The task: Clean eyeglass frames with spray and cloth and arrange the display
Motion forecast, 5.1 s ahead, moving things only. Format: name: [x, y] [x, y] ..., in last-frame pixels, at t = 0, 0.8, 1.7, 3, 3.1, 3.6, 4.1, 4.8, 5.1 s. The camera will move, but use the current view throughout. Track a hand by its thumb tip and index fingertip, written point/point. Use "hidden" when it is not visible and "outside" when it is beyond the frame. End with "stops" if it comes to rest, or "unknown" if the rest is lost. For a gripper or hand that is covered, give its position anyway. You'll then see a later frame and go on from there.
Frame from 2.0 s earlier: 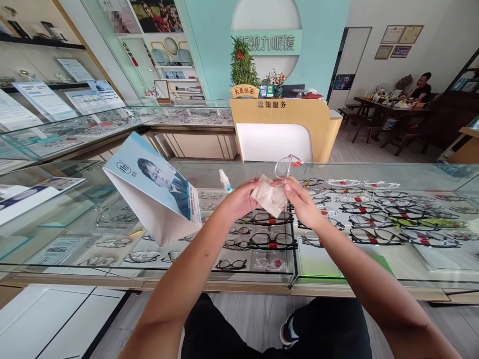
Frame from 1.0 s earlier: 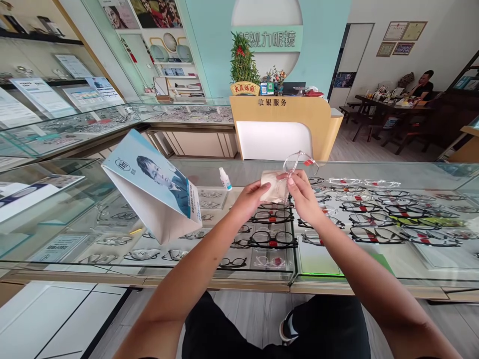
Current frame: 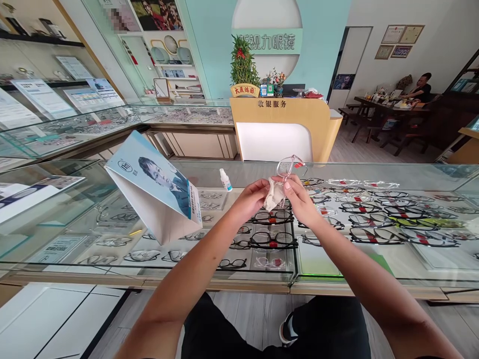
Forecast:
clear-framed eyeglasses with red tag: [285, 175] [276, 177] [277, 176] [270, 174] [270, 174] [278, 177] stops
left hand: [272, 185]/[269, 189] [281, 198]/[280, 197] [275, 188]/[277, 197] [270, 182]/[275, 188] [271, 183]/[275, 188] [282, 194]/[279, 191] [286, 197]/[279, 187] [283, 192]/[279, 191] [280, 189]/[278, 196]
right hand: [285, 184]/[269, 182] [280, 188]/[262, 185] [303, 165]/[291, 185] [289, 193]/[284, 196] [288, 192]/[282, 194] [275, 188]/[276, 189] [278, 186]/[279, 191] stops

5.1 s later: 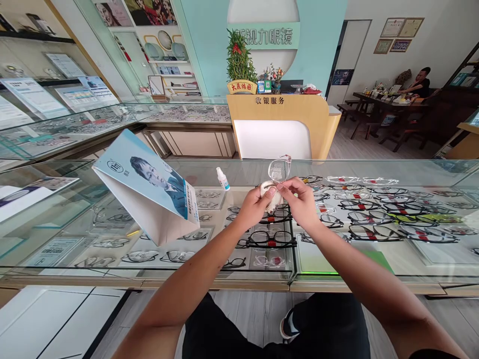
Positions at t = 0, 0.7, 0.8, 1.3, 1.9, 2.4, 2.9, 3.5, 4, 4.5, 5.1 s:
clear-framed eyeglasses with red tag: [278, 177] [274, 188] [274, 193] [273, 203] [270, 201] [277, 200] [279, 201] [276, 203] [278, 212] stops
beige cleaning cloth: [271, 194] [264, 182] [264, 184] [262, 188] [259, 191] [263, 190] [264, 190] [262, 193] stops
left hand: [277, 188]/[276, 195] [257, 175]/[262, 186] [261, 178]/[265, 189] [276, 198]/[270, 193] [271, 188]/[266, 196] [263, 184]/[271, 176] [271, 189]/[277, 185] [269, 191]/[271, 193] [269, 198]/[269, 200] [271, 197]/[267, 201] [273, 198]/[266, 203]
right hand: [277, 184]/[279, 192] [278, 189]/[283, 197] [274, 194]/[281, 202] [272, 202]/[281, 207] [268, 206]/[279, 209] [292, 200]/[296, 181] [284, 195]/[295, 187] [287, 197]/[287, 203] [278, 202]/[279, 214] [281, 201]/[281, 213] [283, 198]/[282, 211]

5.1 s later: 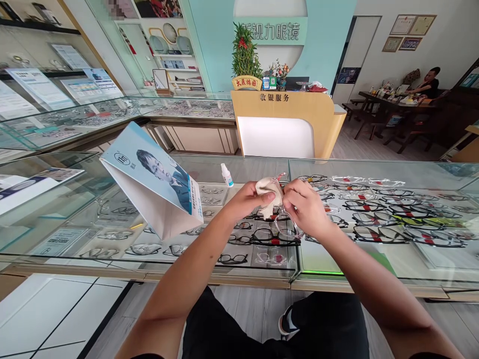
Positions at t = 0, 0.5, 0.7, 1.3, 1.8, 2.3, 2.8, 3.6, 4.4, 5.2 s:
clear-framed eyeglasses with red tag: [283, 207] [274, 192] [274, 191] [273, 195] [296, 167] [287, 170] [275, 190] [298, 83] [307, 100] [307, 106]
beige cleaning cloth: [269, 193] [264, 184] [265, 183] [263, 187] [245, 184] [237, 191] [223, 202] [223, 202] hidden hidden
left hand: [279, 195]/[271, 201] [275, 184]/[272, 186] [277, 188]/[272, 182] [263, 174]/[262, 188] [247, 185]/[243, 188] [264, 180]/[257, 158] [283, 201]/[275, 167] [283, 116]/[226, 42] [292, 123]/[264, 67] [294, 127]/[269, 67]
right hand: [289, 196]/[288, 209] [275, 193]/[282, 204] [278, 195]/[276, 200] [275, 197]/[274, 203] [305, 169]/[301, 178] [298, 176]/[297, 185] [289, 191]/[292, 201] [311, 128]/[361, 53] [320, 123]/[355, 73] [321, 126]/[348, 86]

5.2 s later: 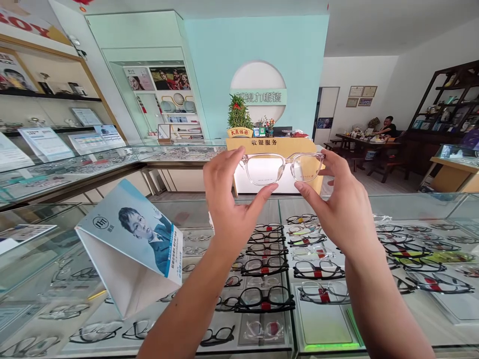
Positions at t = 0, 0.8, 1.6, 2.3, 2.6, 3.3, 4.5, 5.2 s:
clear-framed eyeglasses with red tag: [284, 168] [282, 164] [281, 164] [281, 166] [281, 167] [280, 167] [272, 165] [269, 164]
left hand: [275, 185]/[247, 148] [273, 185]/[238, 145] [270, 182]/[242, 146] [272, 182]/[244, 146] [271, 183]/[243, 147] [271, 183]/[242, 146] [262, 180]/[236, 145] [260, 178]/[237, 147]
right hand: [299, 182]/[316, 150] [296, 183]/[319, 145] [298, 180]/[316, 143] [297, 182]/[309, 151] [296, 183]/[307, 155] [295, 183]/[302, 162] [291, 183]/[304, 147] [289, 183]/[302, 146]

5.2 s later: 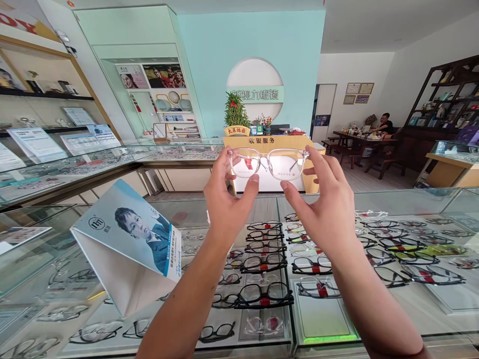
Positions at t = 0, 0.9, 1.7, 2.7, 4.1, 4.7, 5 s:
clear-framed eyeglasses with red tag: [265, 162] [277, 166] [272, 163] [270, 168] [269, 169] [278, 187] [282, 193]
left hand: [256, 177]/[233, 146] [267, 180]/[240, 151] [264, 179]/[235, 146] [264, 182]/[232, 146] [264, 184]/[237, 148] [276, 201]/[261, 161] [279, 208]/[269, 166]
right hand: [285, 181]/[298, 143] [288, 179]/[299, 156] [292, 177]/[302, 148] [316, 164]/[307, 156] [313, 165]/[304, 162] [289, 180]/[289, 187] [286, 193]/[285, 199]

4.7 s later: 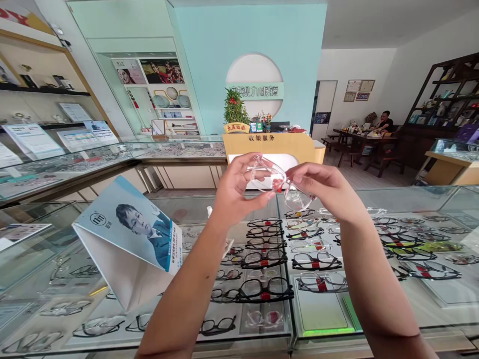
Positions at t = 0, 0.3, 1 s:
clear-framed eyeglasses with red tag: [278, 183] [283, 190] [274, 167]
left hand: [276, 198]/[262, 158] [279, 205]/[270, 162] [274, 175]/[274, 178]
right hand: [290, 177]/[290, 184] [287, 190]/[286, 195] [275, 179]/[266, 175]

